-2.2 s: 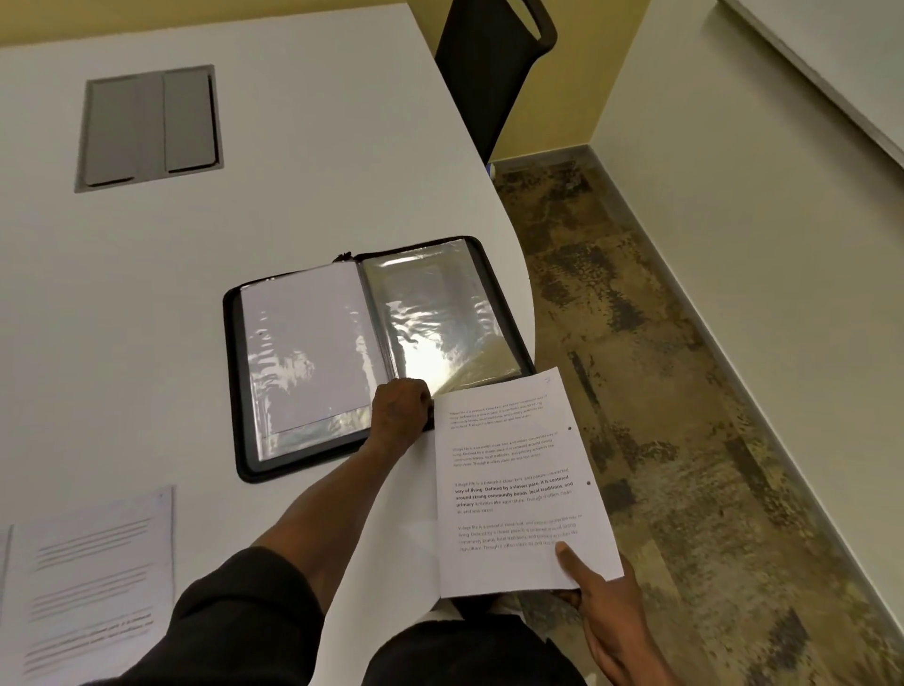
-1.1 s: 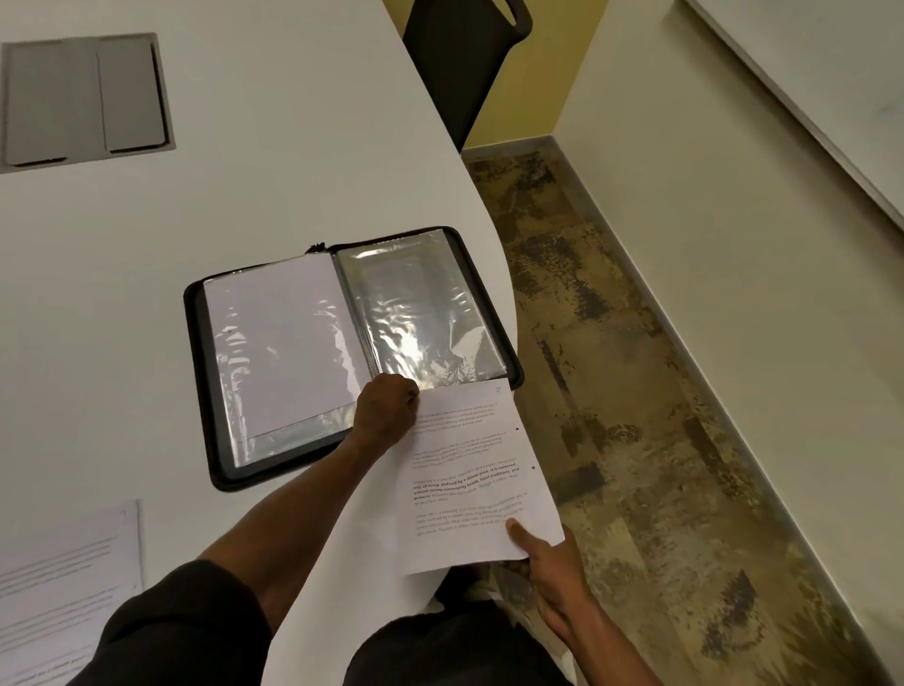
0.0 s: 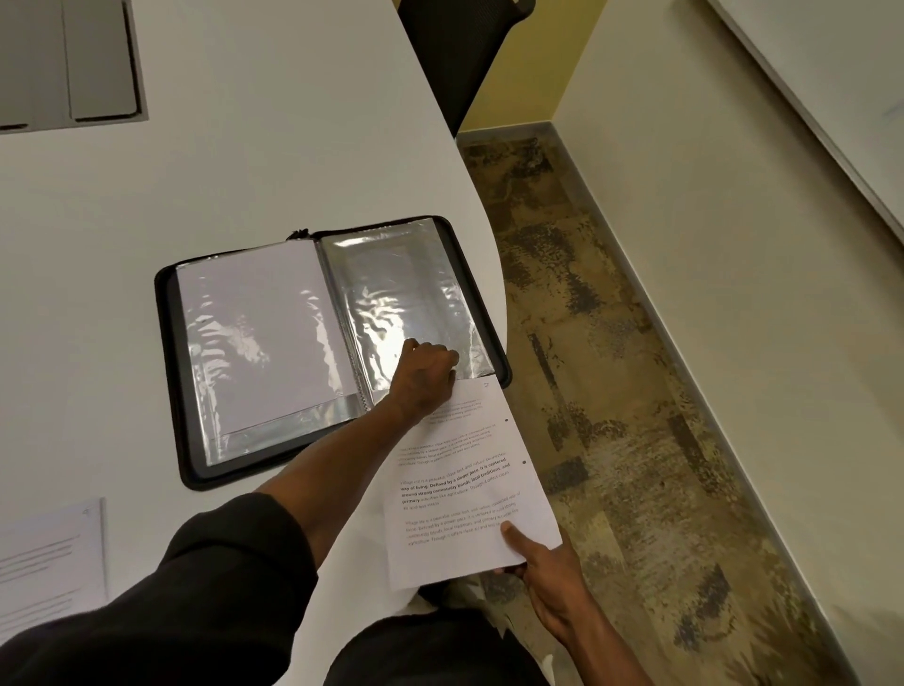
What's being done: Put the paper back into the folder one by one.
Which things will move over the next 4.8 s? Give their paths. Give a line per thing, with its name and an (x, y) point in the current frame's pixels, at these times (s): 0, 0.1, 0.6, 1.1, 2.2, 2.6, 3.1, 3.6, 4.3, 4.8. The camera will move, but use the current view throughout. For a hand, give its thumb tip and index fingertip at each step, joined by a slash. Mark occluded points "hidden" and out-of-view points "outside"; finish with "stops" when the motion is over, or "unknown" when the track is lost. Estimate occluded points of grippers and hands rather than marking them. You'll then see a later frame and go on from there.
printed paper sheet: (460, 478) (460, 476) (461, 472) (459, 459) (443, 410) (448, 405) (451, 384) (448, 367) (431, 347) (426, 330)
left hand: (449, 366)/(447, 367) (461, 365)/(458, 367) (467, 366)/(463, 373) (465, 367)/(464, 371) (427, 505)/(434, 475) (433, 501)/(427, 458) (460, 458)/(428, 423) (464, 436)/(430, 404) (440, 409)/(413, 374) (449, 405)/(422, 374)
right hand: (503, 528)/(508, 504) (504, 528)/(507, 505) (507, 524)/(509, 500) (510, 507)/(512, 488) (498, 456)/(494, 446) (496, 445)/(495, 405) (483, 446)/(467, 404) (478, 427)/(465, 390) (460, 416)/(455, 377) (450, 409)/(443, 375)

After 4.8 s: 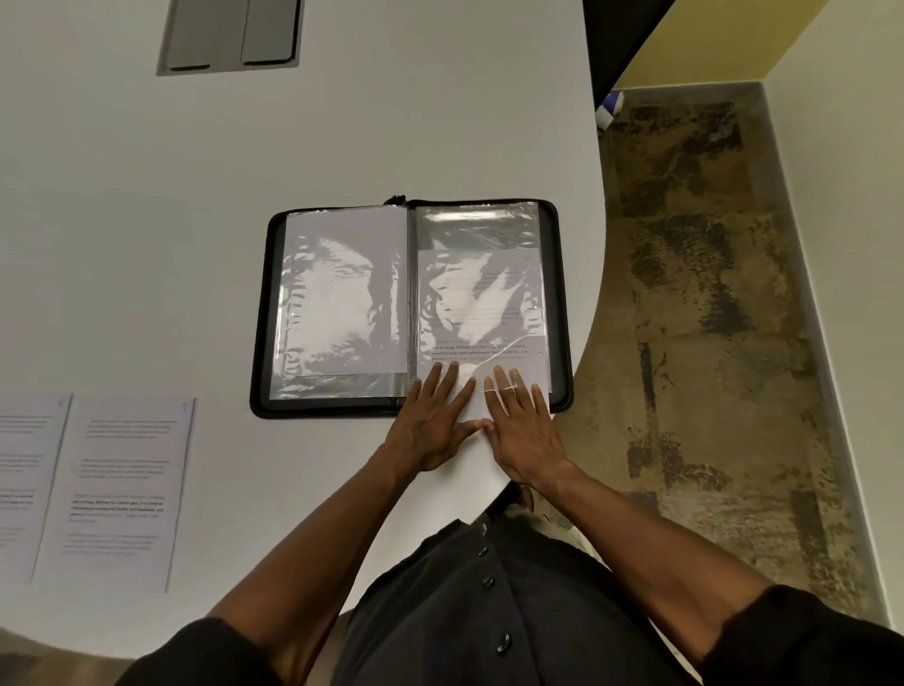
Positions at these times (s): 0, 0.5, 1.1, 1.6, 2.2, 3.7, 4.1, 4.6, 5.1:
printed paper sheet: (483, 331) (481, 307) (479, 284) (471, 286) (475, 290) (350, 294) (345, 302) (344, 292) (342, 294)
clear plastic sleeve: (482, 297) (482, 297) (482, 297) (482, 297) (478, 301) (351, 305) (345, 313) stops
left hand: (481, 418)/(469, 374) (479, 416)/(470, 375) (479, 416)/(469, 372) (473, 417)/(466, 374) (470, 421)/(469, 378) (289, 395)/(276, 375) (249, 415)/(236, 396) (226, 471)/(161, 452) (161, 543)/(97, 531)
right hand: (486, 419)/(494, 380) (479, 407)/(486, 368) (479, 393)/(483, 358) (485, 405)/(484, 384) (528, 368)/(540, 367) (369, 417)/(373, 382) (356, 421)/(361, 369) (301, 402)/(317, 324) (218, 500)/(230, 423)

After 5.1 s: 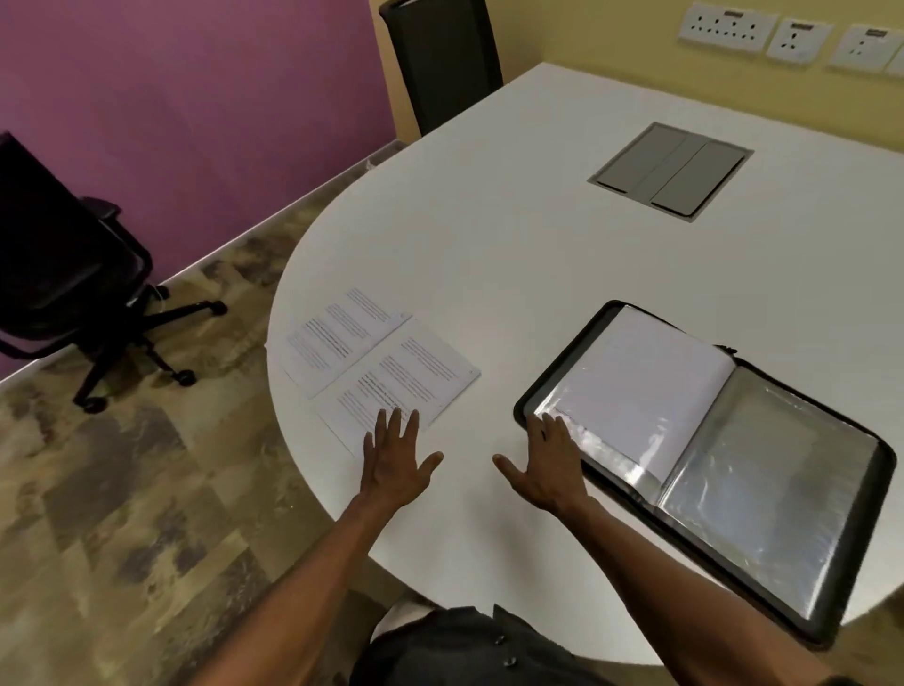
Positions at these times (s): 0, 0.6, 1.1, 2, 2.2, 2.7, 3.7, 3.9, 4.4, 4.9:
printed paper sheet: (398, 389) (400, 396) (405, 401) (398, 357) (423, 375) (525, 441) (654, 584) (667, 610) (688, 675) (677, 673)
left hand: (434, 445)/(406, 404) (341, 364)/(335, 348) (341, 359)/(339, 358) (406, 350)/(409, 355) (431, 365)/(432, 369) (492, 447)/(468, 413) (618, 541)/(610, 496) (640, 497)/(656, 481) (690, 519)/(685, 525) (686, 512)/(679, 520)
right hand: (493, 450)/(529, 407) (398, 410)/(436, 380) (393, 403)/(427, 382) (372, 405)/(426, 368) (404, 430)/(443, 386) (554, 510)/(563, 492) (716, 676)/(712, 666) outside outside outside

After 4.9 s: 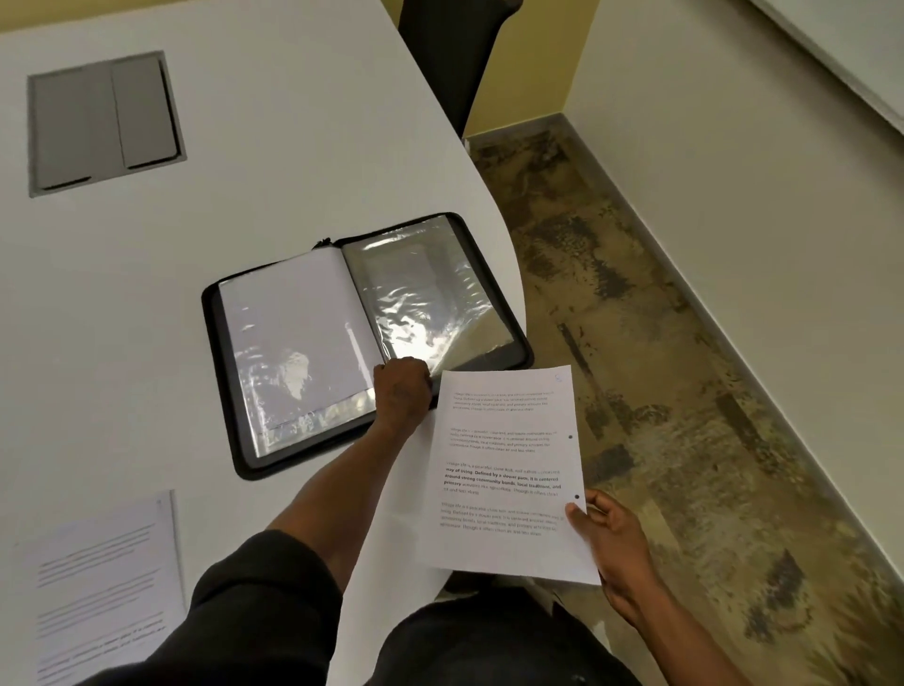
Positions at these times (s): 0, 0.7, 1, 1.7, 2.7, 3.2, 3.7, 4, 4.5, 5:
printed paper sheet: (508, 470) (496, 453) (468, 447) (476, 449) (488, 449) (486, 435) (485, 424) (483, 417) (471, 392) (457, 369)
left hand: (417, 383)/(420, 392) (420, 383)/(428, 385) (418, 382)/(425, 378) (461, 378)/(460, 373) (491, 350)/(493, 357) (499, 344)/(495, 355) (449, 443)/(423, 437) (443, 458)/(415, 446) (456, 449)/(435, 419) (434, 477)/(445, 435)
right hand: (567, 507)/(564, 496) (550, 486)/(547, 474) (525, 474)/(520, 466) (531, 446)/(527, 441) (515, 381)/(508, 398) (513, 362)/(506, 380) (513, 381)/(511, 378) (517, 387)/(524, 395) (517, 398)/(514, 395) (514, 397)/(509, 390)

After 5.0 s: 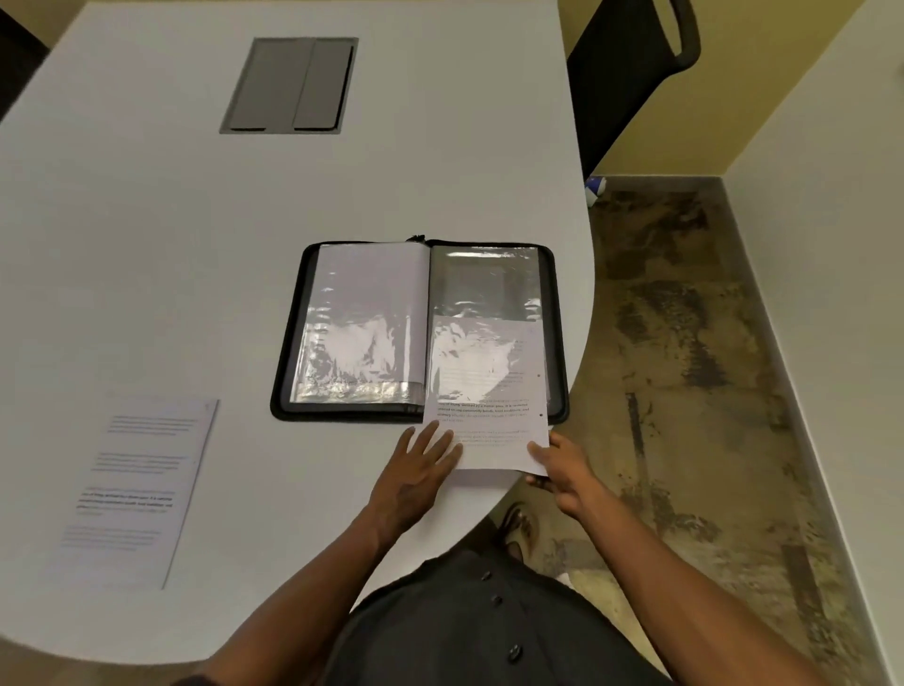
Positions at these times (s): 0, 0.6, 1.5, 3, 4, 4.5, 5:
printed paper sheet: (486, 396) (488, 370) (486, 331) (485, 319) (484, 309) (484, 312) (405, 272)
clear plastic sleeve: (486, 324) (486, 324) (486, 324) (487, 318) (487, 322) (486, 321) (409, 280)
left hand: (425, 486)/(450, 452) (466, 447)/(457, 423) (474, 409)/(471, 376) (454, 395)/(450, 404) (454, 387)/(455, 388) (451, 390)/(448, 377) (385, 352)/(382, 348)
right hand: (528, 446)/(528, 437) (527, 440)/(528, 435) (522, 377)/(504, 384) (472, 444)/(477, 401) (486, 398)/(494, 395) (509, 365)/(515, 357) (390, 341)/(387, 327)

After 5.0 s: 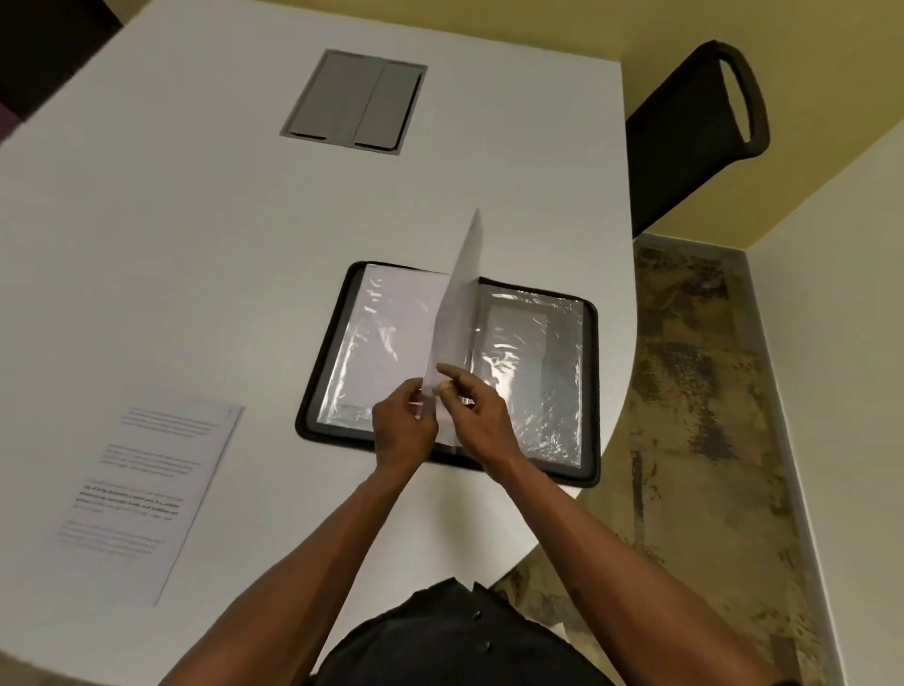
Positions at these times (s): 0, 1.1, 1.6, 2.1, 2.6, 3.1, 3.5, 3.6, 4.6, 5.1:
printed paper sheet: (458, 311) (401, 339) stops
printed paper sheet: (138, 491) (129, 491) (135, 499) (265, 457) (424, 457) (489, 468) (536, 520) (552, 537) (561, 585) (525, 539)
clear plastic sleeve: (458, 318) (397, 351) stops
left hand: (430, 393)/(426, 387) (206, 500)/(176, 489) (192, 492)/(199, 497) (305, 443)/(305, 445) (380, 460)/(357, 431) (434, 442)/(427, 414) (471, 420)/(482, 405) (484, 424)/(492, 416) (495, 439)/(494, 440) (495, 441)/(496, 444)
right hand: (444, 386)/(440, 369) (330, 466)/(336, 446) (278, 505)/(293, 471) (309, 485)/(316, 455) (467, 490)/(466, 474) (525, 503)/(525, 487) (573, 565)/(573, 551) (587, 582)/(588, 567) (602, 642)/(602, 621) (554, 586)/(556, 565)

